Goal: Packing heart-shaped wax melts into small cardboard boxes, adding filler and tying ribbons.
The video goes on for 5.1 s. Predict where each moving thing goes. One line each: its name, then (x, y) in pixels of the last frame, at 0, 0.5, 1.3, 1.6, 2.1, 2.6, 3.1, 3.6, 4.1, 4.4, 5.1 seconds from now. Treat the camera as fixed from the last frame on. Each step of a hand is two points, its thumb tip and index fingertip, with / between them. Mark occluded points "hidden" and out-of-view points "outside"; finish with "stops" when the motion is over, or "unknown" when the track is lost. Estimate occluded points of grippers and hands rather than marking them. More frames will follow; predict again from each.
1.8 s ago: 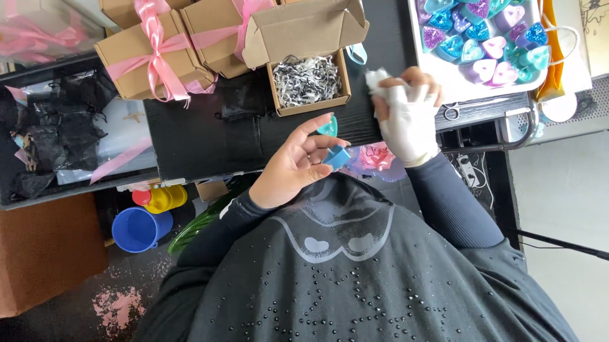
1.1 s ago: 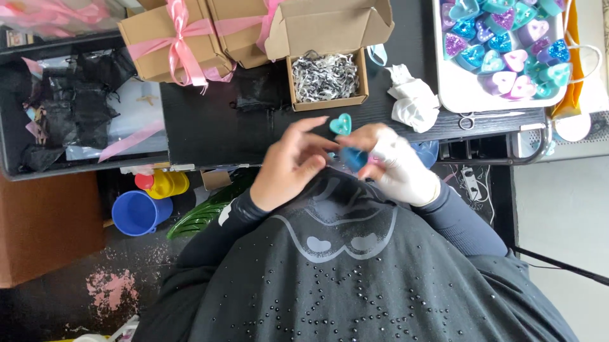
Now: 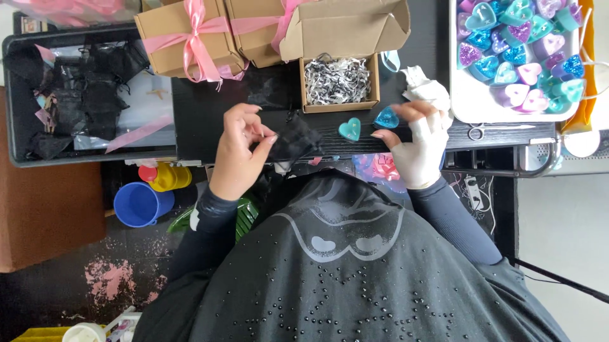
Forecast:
teal heart wax melt: (350, 129) (350, 129) (350, 129) (350, 129) (350, 129) (350, 129) (347, 139) (328, 142) (328, 140) (327, 139) (322, 142)
black organza pouch: (296, 140) (320, 172) (328, 174) (328, 170) (322, 169) (308, 140) (316, 140) (327, 143) (324, 136) (331, 136) (324, 138)
left hand: (272, 141)/(255, 111) (300, 164)/(289, 150) (343, 193)/(351, 127) (342, 190)/(357, 137) (336, 189)/(337, 119) (299, 151)/(318, 98) (321, 148)/(326, 103) (332, 153)/(334, 102) (330, 147)/(326, 93) (332, 131)/(328, 106) (290, 111)/(274, 112)
right hand: (371, 137)/(393, 109) (335, 160)/(344, 146) (336, 185)/(344, 168) (340, 191)/(344, 181) (343, 196)/(343, 172) (368, 147)/(339, 122) (351, 154)/(344, 122) (330, 163)/(330, 128) (333, 141)/(335, 126) (349, 133)/(351, 124) (368, 140)/(363, 120)

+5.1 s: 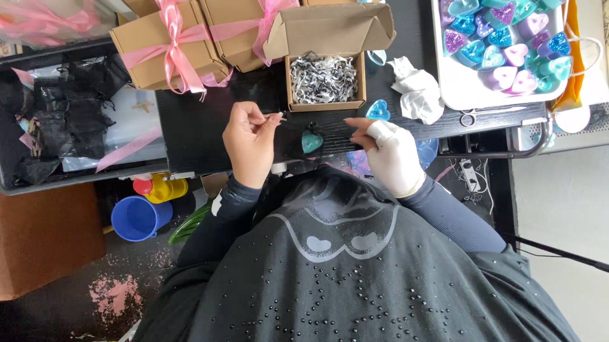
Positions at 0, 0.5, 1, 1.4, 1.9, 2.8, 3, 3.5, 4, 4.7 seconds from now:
teal heart wax melt: (311, 143) (313, 141) (329, 86) (314, 89) (315, 86) stops
black organza pouch: (312, 138) (317, 133) (329, 78) (310, 80) (309, 81) (317, 79) stops
black organza pouch: (261, 92) (261, 92) (261, 92) (261, 92) (262, 99) (281, 129) (286, 140) (285, 146) (303, 153) (338, 134)
left hand: (276, 112)/(260, 115) (292, 129)/(282, 125) (290, 122)/(280, 113) (282, 119)/(277, 114) (278, 122)/(275, 103) (288, 154)/(283, 136) (302, 158)/(277, 121) (295, 150)/(269, 109) (318, 161)/(298, 110) (343, 147)/(341, 107)
right hand: (357, 137)/(350, 117) (312, 136)/(324, 119) (331, 66)/(332, 50) (303, 73)/(313, 48) (311, 100)/(303, 61) (327, 129)/(327, 112) (333, 157)/(331, 145) (329, 164)/(326, 144) (313, 171)/(315, 156) (376, 129)/(381, 91)

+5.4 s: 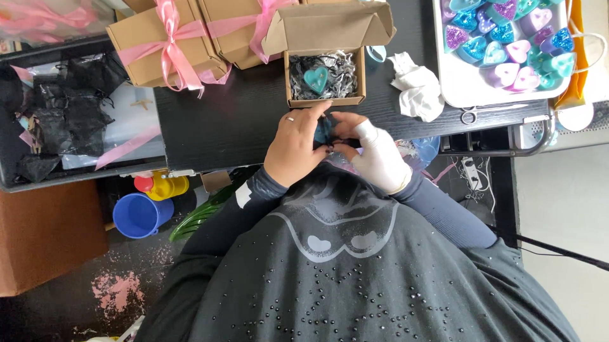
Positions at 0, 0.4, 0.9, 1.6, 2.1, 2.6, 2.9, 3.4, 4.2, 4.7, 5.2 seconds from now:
blue glitter heart wax melt: (324, 130) (310, 136) (319, 144) (319, 144) (342, 86) (333, 84) (333, 83) (340, 98) (350, 118) stops
black organza pouch: (324, 130) (319, 132) (320, 133) (324, 136) (343, 79) (333, 76) (333, 75) (343, 80) (351, 112) stops
small cardboard box: (324, 73) (324, 73) (324, 73) (324, 73) (324, 73) (324, 73) (324, 73) (325, 64) (325, 72) (323, 89) (332, 108)
left hand: (327, 149)/(330, 102) (327, 145)/(323, 104) (294, 118)/(293, 111) (289, 125)/(286, 120) (294, 125)/(288, 111) (295, 127)/(291, 116) (292, 125)/(288, 116) (360, 105)/(334, 63) (310, 109)/(256, 66) (309, 116)/(281, 61) (321, 145)/(296, 72)
right hand: (334, 151)/(337, 115) (330, 142)/(329, 115) (350, 133)/(343, 103) (324, 132)/(333, 119) (355, 58)/(362, 53) (331, 62)/(328, 42) (340, 86)/(340, 53) (345, 114)/(348, 67) (352, 111)/(416, 29) (343, 123)/(365, 52) (353, 136)/(390, 72)

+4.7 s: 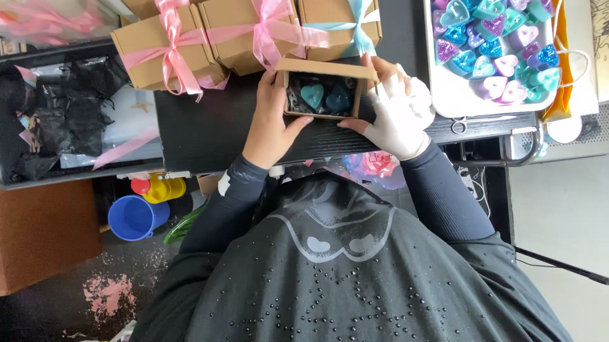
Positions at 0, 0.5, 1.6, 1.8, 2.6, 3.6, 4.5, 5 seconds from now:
small cardboard box: (324, 92) (332, 110) (338, 114) (337, 110) (330, 117) (330, 128) (345, 135) (345, 107)
left hand: (310, 118)/(283, 65) (321, 147)/(298, 75) (327, 143)/(305, 80) (324, 140)/(302, 82) (312, 139)/(297, 96) (317, 147)/(293, 111) (326, 180)/(311, 107) (329, 147)/(322, 80)
right hand: (343, 126)/(365, 57) (353, 138)/(389, 77) (390, 138)/(420, 120) (359, 138)/(404, 80) (340, 151)/(370, 98) (372, 139)/(361, 114) (379, 159)/(379, 102) (400, 160)/(403, 165)

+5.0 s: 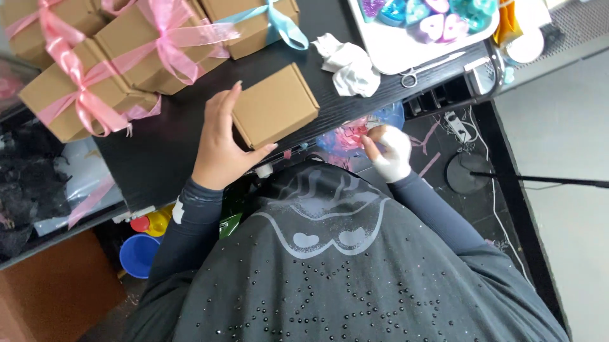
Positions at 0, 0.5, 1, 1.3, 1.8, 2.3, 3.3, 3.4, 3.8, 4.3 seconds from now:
pink satin ribbon: hidden hidden hidden hidden (349, 151) (334, 170) (320, 150) (321, 153) (319, 159) (294, 175)
left hand: (275, 149)/(239, 86) (279, 140)/(236, 80) (280, 142)/(235, 81) (278, 138)/(232, 77) (263, 140)/(252, 126) (350, 161)/(346, 148) (302, 154)/(311, 151) (303, 161)/(315, 156) (302, 159)/(298, 155) (292, 195)/(296, 153)
right hand: (362, 139)/(366, 143) (355, 142)/(355, 136) (353, 138)/(356, 133) (362, 128)/(360, 123) (371, 137)/(367, 137) (353, 150)/(353, 148) (331, 186)/(326, 133) (328, 181)/(313, 146) (323, 179)/(317, 136) (316, 172)/(318, 172)

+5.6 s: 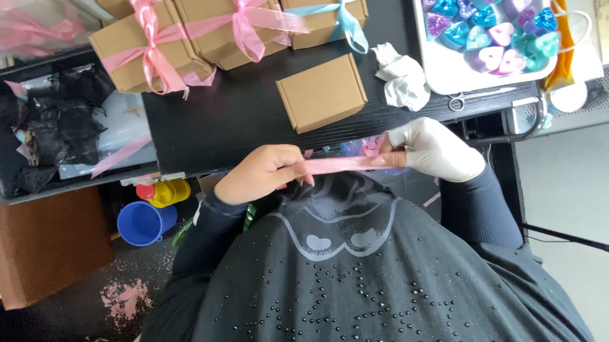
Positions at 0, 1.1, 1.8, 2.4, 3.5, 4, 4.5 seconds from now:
small cardboard box: (322, 93) (304, 108) (312, 134) (305, 120) stops
pink satin ribbon: (341, 164) (299, 168) (353, 147) (343, 109) (358, 106) (382, 110) (379, 114)
left hand: (306, 172)/(308, 183) (299, 127)/(306, 134) (293, 120)/(294, 105) (288, 113)/(245, 76) (330, 160)/(336, 87) (324, 163)/(348, 109) (342, 164)/(345, 101)
right hand: (376, 161)/(382, 159) (311, 160)/(324, 79) (334, 111)/(328, 82) (322, 124)/(335, 67) (385, 65)/(344, 75) (405, 83)/(396, 69) (410, 126)/(431, 38)

